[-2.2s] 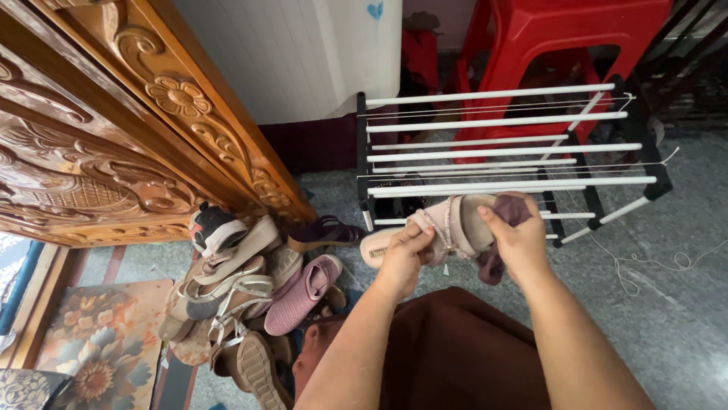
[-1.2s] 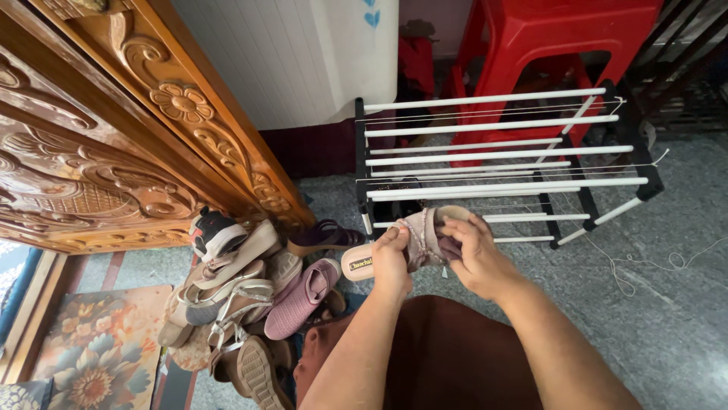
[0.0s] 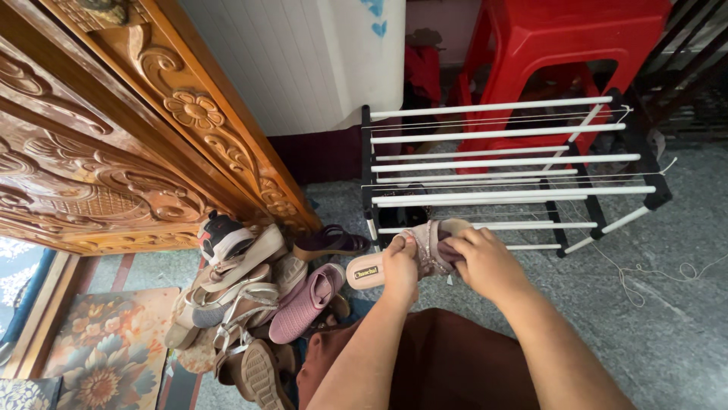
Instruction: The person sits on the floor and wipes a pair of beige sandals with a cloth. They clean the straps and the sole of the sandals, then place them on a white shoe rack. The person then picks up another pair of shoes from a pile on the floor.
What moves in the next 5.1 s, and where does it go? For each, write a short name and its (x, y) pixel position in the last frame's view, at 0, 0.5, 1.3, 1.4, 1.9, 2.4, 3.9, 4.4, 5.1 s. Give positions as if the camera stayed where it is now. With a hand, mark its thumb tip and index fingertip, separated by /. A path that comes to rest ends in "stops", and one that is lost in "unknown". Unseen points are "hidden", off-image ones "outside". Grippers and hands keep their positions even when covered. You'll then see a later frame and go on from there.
beige wedge sandal: (412, 254) (404, 246) (428, 255) (426, 247) (421, 238) (441, 268) (415, 262) (405, 257) (398, 243)
maroon cloth: (449, 249) (450, 248) (481, 238) (474, 236) (440, 263) (473, 265) (444, 249) (445, 251) (474, 225)
left hand: (411, 236)/(417, 241) (401, 231)/(410, 232) (416, 241)/(428, 240) (405, 238)/(418, 233) (396, 237)/(416, 226) (416, 231)/(446, 238) (380, 233)/(406, 229) (375, 234)/(396, 224) (389, 230)/(394, 228)
right hand: (456, 262)/(447, 240) (453, 263)/(450, 237) (494, 225)/(496, 204) (485, 232)/(487, 207) (454, 259)/(449, 239) (473, 250)/(457, 233) (442, 245)/(443, 232) (449, 236)/(448, 220) (468, 222)/(480, 201)

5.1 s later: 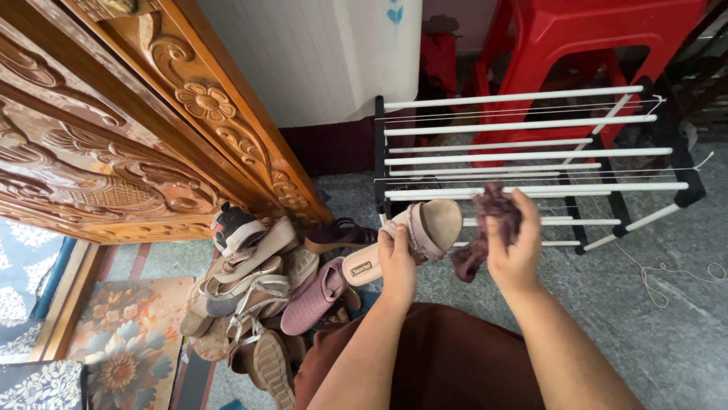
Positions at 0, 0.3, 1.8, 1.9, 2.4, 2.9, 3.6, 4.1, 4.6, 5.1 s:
beige wedge sandal: (409, 239) (399, 239) (451, 248) (447, 252) (428, 245) (422, 243) (411, 237) (407, 232) (404, 230) (438, 246)
maroon cloth: (490, 224) (450, 247) (488, 240) (482, 238) (465, 252) (472, 242) (491, 224) (416, 246) (419, 233) (434, 188)
left hand: (400, 226)/(406, 224) (386, 228)/(392, 224) (405, 233)/(426, 233) (418, 235)/(450, 233) (433, 238)/(431, 230) (418, 233)/(428, 233) (404, 228)/(417, 225) (391, 220)/(422, 218) (386, 218)/(422, 211) (421, 232)/(448, 229)
right hand: (484, 221)/(497, 200) (451, 253)/(439, 222) (481, 242)/(481, 210) (473, 242)/(473, 210) (460, 248)/(462, 226) (482, 233)/(478, 213) (494, 224)/(501, 204) (425, 261)/(416, 242) (428, 263)/(427, 241) (434, 270)/(431, 230)

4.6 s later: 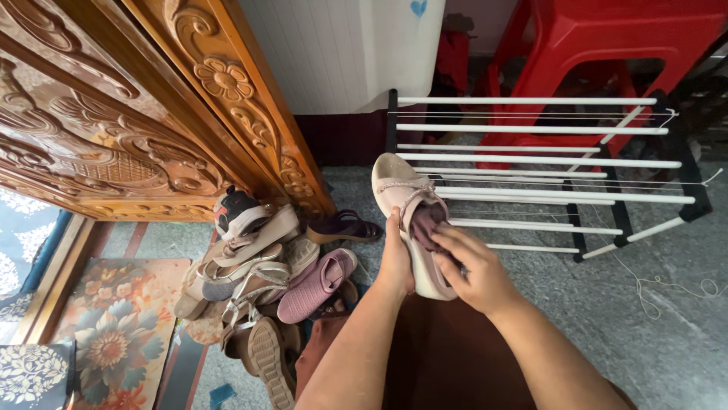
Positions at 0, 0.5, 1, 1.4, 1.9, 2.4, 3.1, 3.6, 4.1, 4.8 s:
beige wedge sandal: (413, 224) (446, 242) (426, 231) (436, 233) (449, 240) (431, 229) (449, 237) (441, 234) (414, 224) (420, 225)
maroon cloth: (429, 228) (446, 184) (420, 172) (433, 174) (466, 260) (444, 255) (474, 265) (461, 238) (430, 257) (439, 252)
left hand: (396, 211)/(432, 207) (431, 228)/(457, 227) (411, 216)/(438, 209) (423, 218)/(446, 217) (441, 228)/(454, 228) (424, 219)/(443, 217) (441, 223)/(458, 225) (432, 219)/(451, 219) (400, 213)/(428, 210) (408, 213)/(437, 209)
right hand: (437, 259)/(437, 236) (442, 266)/(440, 227) (441, 254)/(438, 230) (462, 254)/(453, 241) (494, 236)/(490, 232) (439, 257)/(453, 229) (490, 247)/(488, 230) (448, 250)/(448, 233) (437, 265)/(433, 255) (447, 256)/(439, 248)

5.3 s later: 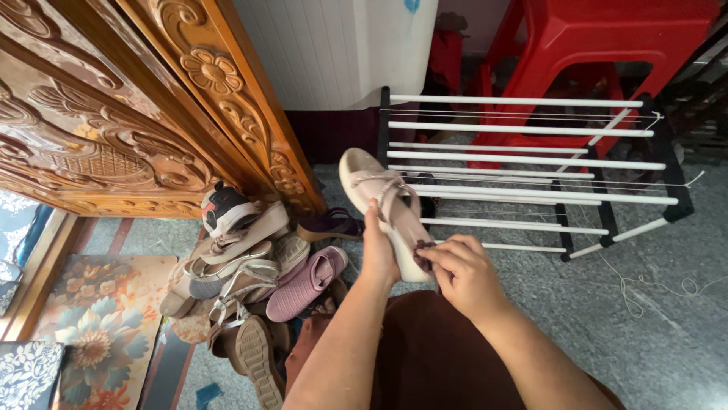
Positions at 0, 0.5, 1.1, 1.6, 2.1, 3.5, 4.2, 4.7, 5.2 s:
beige wedge sandal: (387, 213) (392, 213) (398, 214) (418, 222) (382, 212) (433, 234) (449, 247) (448, 248) (444, 256)
maroon cloth: (424, 257) (424, 253) (427, 256) (443, 243) (470, 249) (477, 236) (464, 223) (503, 217) (479, 232)
left hand: (372, 203)/(401, 193) (379, 201)/(406, 194) (387, 205)/(413, 197) (398, 209)/(430, 204) (353, 197)/(393, 191) (407, 216)/(444, 220) (459, 245)/(438, 223) (441, 231)/(451, 233) (441, 236)/(453, 247)
right hand: (432, 262)/(422, 251) (432, 261)/(421, 248) (434, 262)/(427, 252) (450, 248)/(438, 237) (473, 236)/(467, 230) (489, 235)/(484, 227) (469, 225)/(477, 222) (512, 209)/(515, 200) (482, 231)/(480, 221)

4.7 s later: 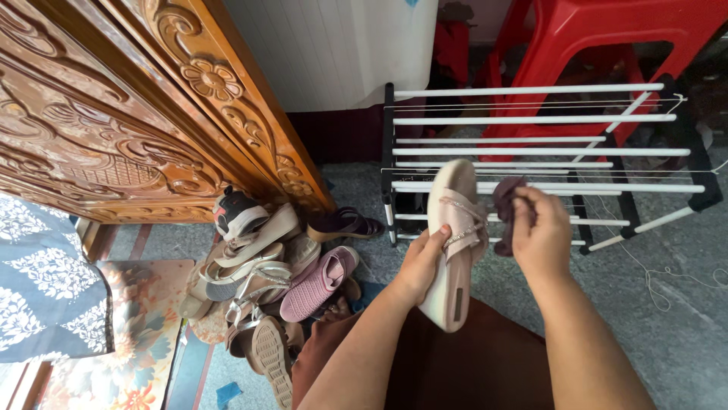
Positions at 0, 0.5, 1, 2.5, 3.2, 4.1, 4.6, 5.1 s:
beige wedge sandal: (454, 244) (450, 252) (432, 230) (448, 235) (451, 226) (431, 244) (441, 257) (383, 224)
maroon cloth: (508, 211) (484, 227) (483, 216) (469, 221) (477, 234) (432, 253) (481, 237) (465, 253)
left hand: (445, 227)/(456, 229) (445, 232)/(459, 243) (419, 214)/(438, 219) (429, 220)/(454, 218) (430, 229)/(434, 205) (411, 221)/(413, 212) (413, 224)/(425, 203) (327, 218)/(353, 195)
right hand: (518, 202)/(520, 193) (487, 226)/(485, 216) (489, 221)/(487, 212) (476, 238)/(479, 218) (479, 240)/(485, 234) (440, 256)/(434, 248) (484, 233)/(477, 229) (447, 252)/(462, 222)

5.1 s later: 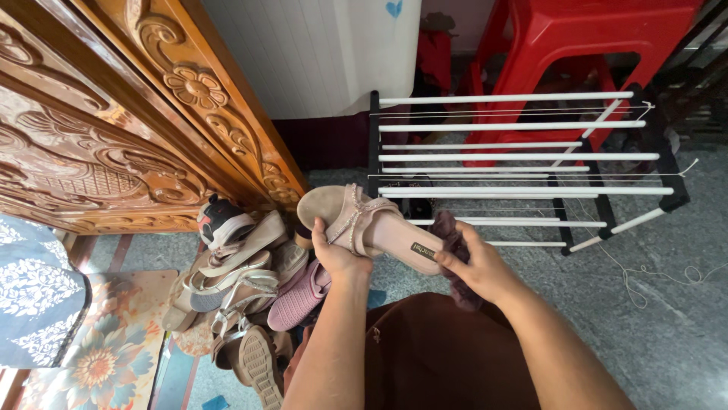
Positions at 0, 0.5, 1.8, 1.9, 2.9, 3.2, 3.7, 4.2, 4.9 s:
beige wedge sandal: (373, 228) (419, 176) hidden hidden hidden hidden (474, 132) stops
maroon cloth: (454, 255) (464, 254) (334, 277) (324, 279) (290, 251) (305, 257) (425, 252) (480, 241) (434, 236)
beige wedge sandal: (247, 244) (247, 244) (247, 244) (247, 244) (253, 253) (268, 250) (373, 204) (384, 214) (413, 206)
left hand: (317, 222)/(344, 200) (354, 208)/(376, 199) (322, 222)/(324, 217) (327, 216)/(329, 212) (317, 212)/(316, 212) (312, 210)/(305, 206) (343, 208)/(317, 197) (354, 203)/(381, 194) (390, 199)/(423, 193)
right hand: (437, 255)/(450, 225) (478, 208)/(468, 211) (355, 274)/(350, 262) (327, 282)/(316, 268) (299, 253)/(286, 235) (320, 263)/(300, 235) (414, 252)/(436, 235) (476, 224)/(497, 207) (427, 250)/(423, 225)

